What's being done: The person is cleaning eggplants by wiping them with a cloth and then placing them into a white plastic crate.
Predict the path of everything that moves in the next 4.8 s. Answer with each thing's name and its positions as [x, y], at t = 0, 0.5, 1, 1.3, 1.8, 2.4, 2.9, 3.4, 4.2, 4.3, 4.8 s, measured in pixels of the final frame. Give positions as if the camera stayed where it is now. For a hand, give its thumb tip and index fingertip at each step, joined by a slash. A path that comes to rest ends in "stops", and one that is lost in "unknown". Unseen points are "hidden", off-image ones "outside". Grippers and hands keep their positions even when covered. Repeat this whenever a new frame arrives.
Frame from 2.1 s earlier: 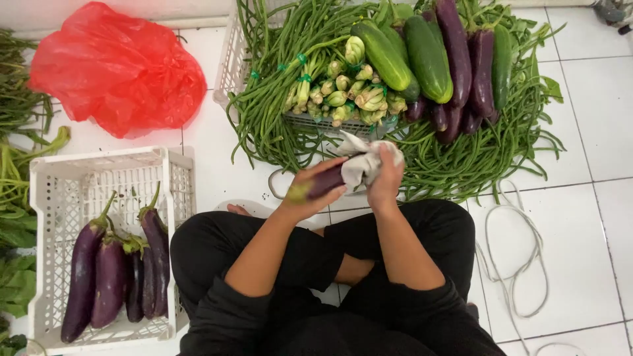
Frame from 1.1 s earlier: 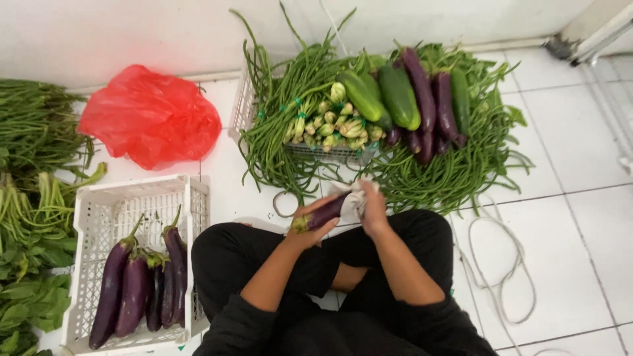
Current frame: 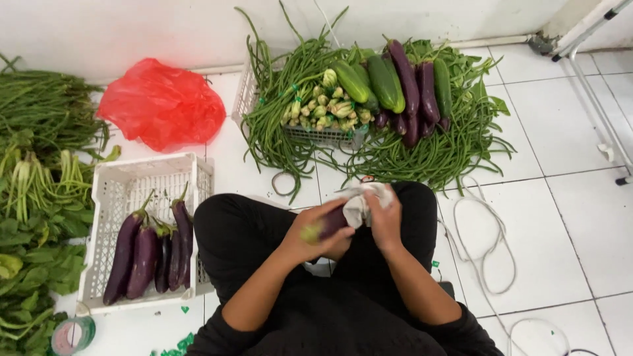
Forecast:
long purple eggplant: [332, 222] [327, 218] [305, 207] [312, 208] [314, 216] [310, 213] [312, 220] [298, 214] [297, 185] [298, 182] [301, 179]
white wiping cloth: [362, 204] [357, 199] [344, 203] [341, 194] [343, 198] [346, 199] [344, 203] [334, 202] [329, 190] [333, 193] [338, 191]
left hand: [354, 235]/[349, 202] [342, 232]/[343, 199] [333, 217]/[334, 194] [328, 214]/[328, 196] [327, 228]/[325, 199] [329, 223]/[327, 193] [321, 221]/[327, 207] [315, 228]/[315, 198] [303, 189]/[310, 176] [307, 183]/[312, 176] [308, 188]/[305, 165]
right hand: [361, 189]/[378, 183] [362, 183]/[370, 182] [355, 198]/[352, 192] [349, 185]/[349, 185] [346, 189]/[356, 186] [350, 187]/[352, 185] [341, 189]/[348, 187] [338, 189]/[340, 189] [343, 187]/[335, 173] [343, 186]/[342, 181] [347, 187]/[345, 182]

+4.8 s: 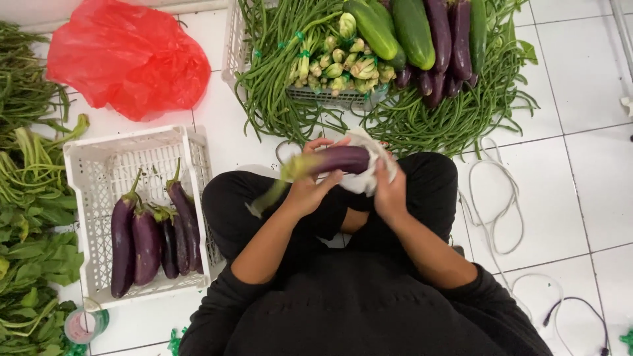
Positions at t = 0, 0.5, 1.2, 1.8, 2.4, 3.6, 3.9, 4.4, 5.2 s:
long purple eggplant: [334, 159] [329, 148] [322, 151] [336, 176] [340, 160] [345, 142] [345, 165] [341, 161] [363, 177]
white wiping cloth: [368, 164] [345, 147] [326, 189] [333, 154] [338, 156] [376, 154] [401, 162] [388, 149] [386, 156]
left hand: [345, 171]/[338, 142] [339, 163]/[329, 138] [332, 162]/[328, 138] [330, 159]/[339, 144] [332, 163]/[329, 142] [368, 155]/[353, 129] [364, 169]/[360, 161] [353, 156]/[351, 155] [386, 196]/[386, 173]
right hand: [380, 161]/[374, 153] [344, 160]/[345, 127] [324, 195]/[337, 149] [332, 152]/[326, 120] [349, 157]/[357, 115] [381, 143]/[376, 133] [395, 159]/[403, 152] [392, 148]/[397, 138] [389, 146]/[383, 144]

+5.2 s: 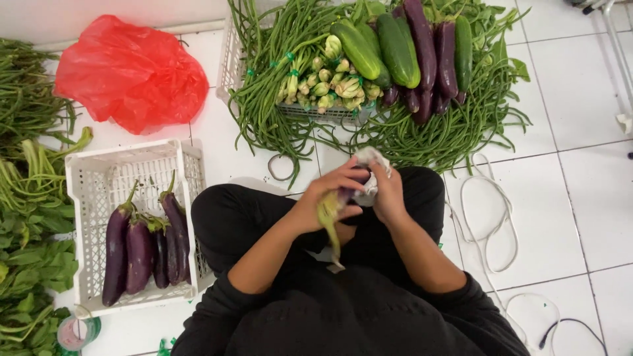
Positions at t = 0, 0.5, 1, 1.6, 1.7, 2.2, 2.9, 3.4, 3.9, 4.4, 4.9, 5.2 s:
long purple eggplant: [342, 194] [318, 173] [304, 166] [307, 162] [310, 156] [323, 162] [322, 167] [321, 172] [369, 160] [358, 164] [358, 162] [362, 154]
white wiping cloth: [370, 172] [351, 181] [316, 168] [332, 164] [342, 156] [378, 146] [341, 169] [343, 184] [359, 162] [369, 163] stops
left hand: [365, 212]/[364, 190] [328, 169]/[321, 156] [298, 159]/[306, 149] [309, 159]/[310, 146] [294, 149]/[305, 139] [311, 152]/[319, 145] [324, 164]/[327, 152] [326, 169]/[329, 158] [336, 174]/[338, 156] [396, 325]/[421, 317] [404, 315]/[401, 309] [360, 182]/[346, 195]
right hand: [372, 162]/[368, 160] [356, 187]/[353, 154] [317, 181]/[306, 152] [333, 169]/[325, 145] [348, 160]/[338, 139] [369, 165]/[388, 135] [333, 187]/[340, 148] [330, 198]/[333, 158] [359, 167]/[366, 160] [351, 170]/[358, 158] [352, 170]/[361, 154] [350, 176]/[362, 162]

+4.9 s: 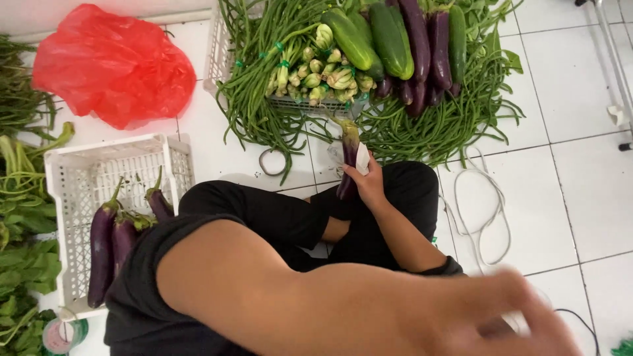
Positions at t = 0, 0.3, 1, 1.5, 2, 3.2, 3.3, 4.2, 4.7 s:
long purple eggplant: [349, 158] [353, 151] [309, 150] [310, 156] [307, 157] [285, 153] [286, 153] [295, 160] [293, 159]
white wiping cloth: [361, 158] [364, 162] [328, 158] [315, 154] [316, 162] [313, 160] [316, 158] [308, 155] [306, 157]
left hand: [399, 319]/[396, 312] [352, 180]/[337, 193] [320, 159]/[316, 158] [316, 158]/[315, 156] [318, 160]/[314, 157] [267, 136]/[267, 120] [269, 136]/[273, 121] [299, 148]/[299, 137] [295, 153]/[298, 145]
right hand: [343, 167]/[352, 151] [341, 172]/[353, 159] [315, 171]/[327, 142] [318, 162]/[313, 138] [316, 168]/[314, 144] [298, 175]/[306, 148] [300, 172]/[307, 147] [303, 166]/[309, 144] [302, 168]/[303, 148]

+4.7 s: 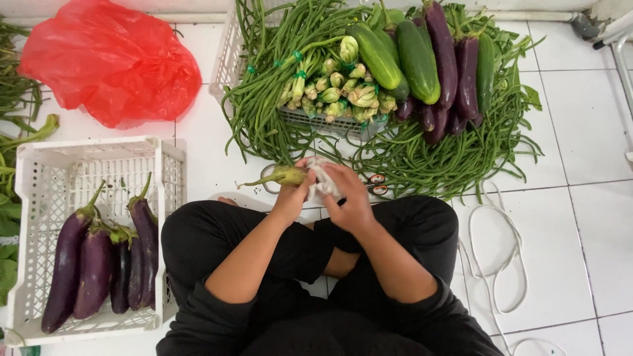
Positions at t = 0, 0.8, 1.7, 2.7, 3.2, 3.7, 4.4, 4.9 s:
long purple eggplant: [307, 178] [305, 174] [307, 182] [318, 185] [328, 178] [328, 181] [322, 180] [322, 179]
white wiping cloth: [323, 179] [328, 173] [322, 184] [350, 182] [370, 171] [363, 169] stops
left hand: [310, 172]/[313, 163] [301, 161]/[305, 155] [322, 175]/[314, 166] [329, 189]/[323, 170] [333, 185]/[327, 169] [333, 186]/[330, 175] [318, 174]/[319, 167] [324, 177]/[324, 169]
right hand: [319, 190]/[322, 169] [328, 182]/[326, 166] [318, 193]/[314, 172] [353, 166]/[339, 175] [364, 147]/[373, 152] [355, 154]/[366, 156] [365, 166]/[361, 170] [365, 164]/[361, 171]

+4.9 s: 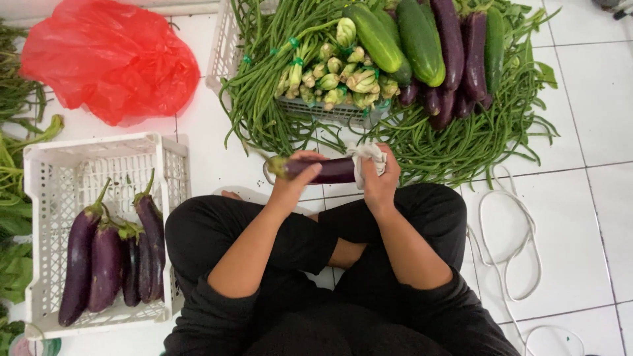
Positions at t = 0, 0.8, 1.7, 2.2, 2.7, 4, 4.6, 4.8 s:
long purple eggplant: [322, 170] [333, 172] [336, 168] [331, 166] [327, 168] [334, 177] [332, 176] [318, 176]
white wiping cloth: [367, 161] [372, 156] [370, 156] [366, 156] [360, 156] [367, 164] [365, 162] [364, 177]
left hand: [324, 167]/[324, 159] [339, 185]/[338, 160] [339, 182]/[339, 158] [328, 168]/[328, 158] [331, 172]/[329, 160] [336, 192]/[337, 166] [335, 195]/[332, 162] [318, 172]/[318, 161]
right hand: [367, 153]/[363, 160] [375, 143]/[371, 144] [374, 143]/[367, 143] [367, 137]/[364, 137] [361, 139]/[366, 138] [372, 148]/[361, 150] [371, 147]/[359, 149] [366, 171]/[362, 169]

